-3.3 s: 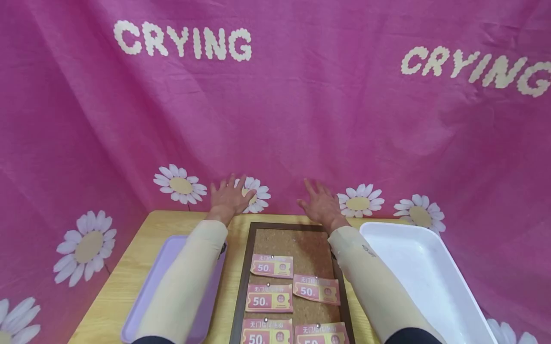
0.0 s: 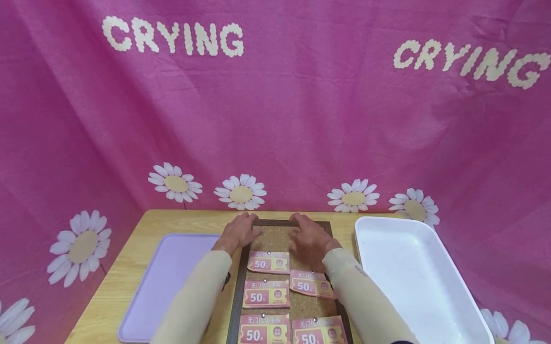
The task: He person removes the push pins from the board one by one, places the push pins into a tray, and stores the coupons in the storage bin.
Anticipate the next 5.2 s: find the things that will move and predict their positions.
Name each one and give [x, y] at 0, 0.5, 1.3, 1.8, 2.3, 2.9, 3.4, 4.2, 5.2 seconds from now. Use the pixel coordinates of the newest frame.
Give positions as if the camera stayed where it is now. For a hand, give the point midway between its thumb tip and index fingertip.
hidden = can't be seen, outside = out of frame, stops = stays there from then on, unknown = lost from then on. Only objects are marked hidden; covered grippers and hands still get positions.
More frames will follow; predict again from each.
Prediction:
left hand: [264, 223] [267, 230] [270, 239] [272, 245] [274, 249] stops
right hand: [292, 227] [290, 229] [288, 241] [287, 248] [286, 252] [286, 255] stops

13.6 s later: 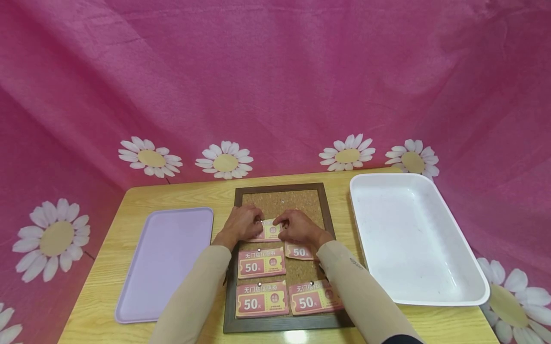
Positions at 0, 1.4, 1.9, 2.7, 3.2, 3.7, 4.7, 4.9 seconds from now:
pink and yellow coupon: [265, 230] [265, 230] [264, 228] [272, 222] [278, 219] [287, 215] [301, 211] [304, 209]
left hand: [265, 220] [264, 219] [261, 218] [254, 216] [244, 216] [231, 217] [214, 221] [211, 223]
right hand: [280, 228] [280, 228] [278, 225] [285, 214] [290, 209] [298, 203] [310, 199] [314, 197]

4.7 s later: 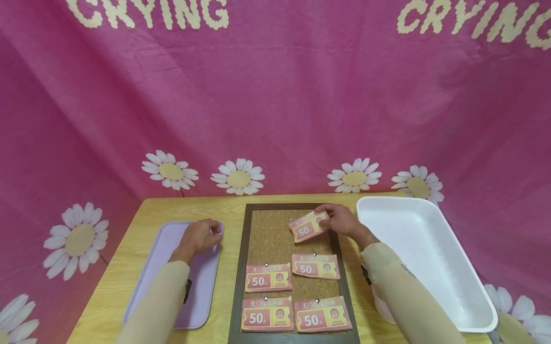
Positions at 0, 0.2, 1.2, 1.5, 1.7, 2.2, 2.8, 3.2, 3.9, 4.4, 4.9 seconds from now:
pink and yellow coupon: [309, 226] [311, 225] [332, 219] [340, 217] [346, 216] [360, 218] [374, 220] [379, 225] [383, 232] [386, 237] [389, 240]
left hand: [224, 232] [221, 234] [213, 239] [212, 240] [212, 241] [212, 242] [212, 244] [212, 245] [212, 245] [212, 241] [215, 239]
right hand: [318, 215] [322, 213] [345, 208] [354, 207] [359, 207] [371, 210] [380, 217] [384, 223] [390, 229] [392, 232] [393, 227]

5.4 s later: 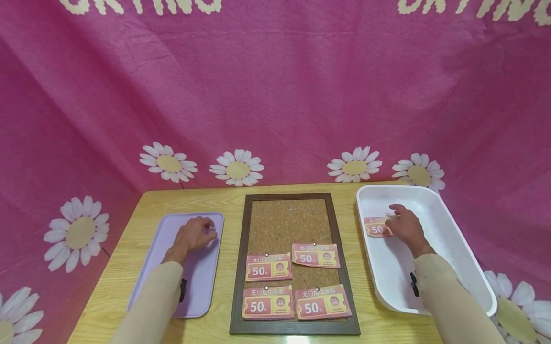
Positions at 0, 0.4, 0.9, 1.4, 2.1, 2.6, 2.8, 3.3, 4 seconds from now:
left hand: [220, 228] [227, 225] [235, 221] [244, 218] [255, 216] [264, 217] [270, 219] [279, 223] [287, 227]
right hand: [388, 213] [381, 210] [372, 205] [364, 203] [352, 203] [346, 206] [345, 206] [342, 206] [332, 212]

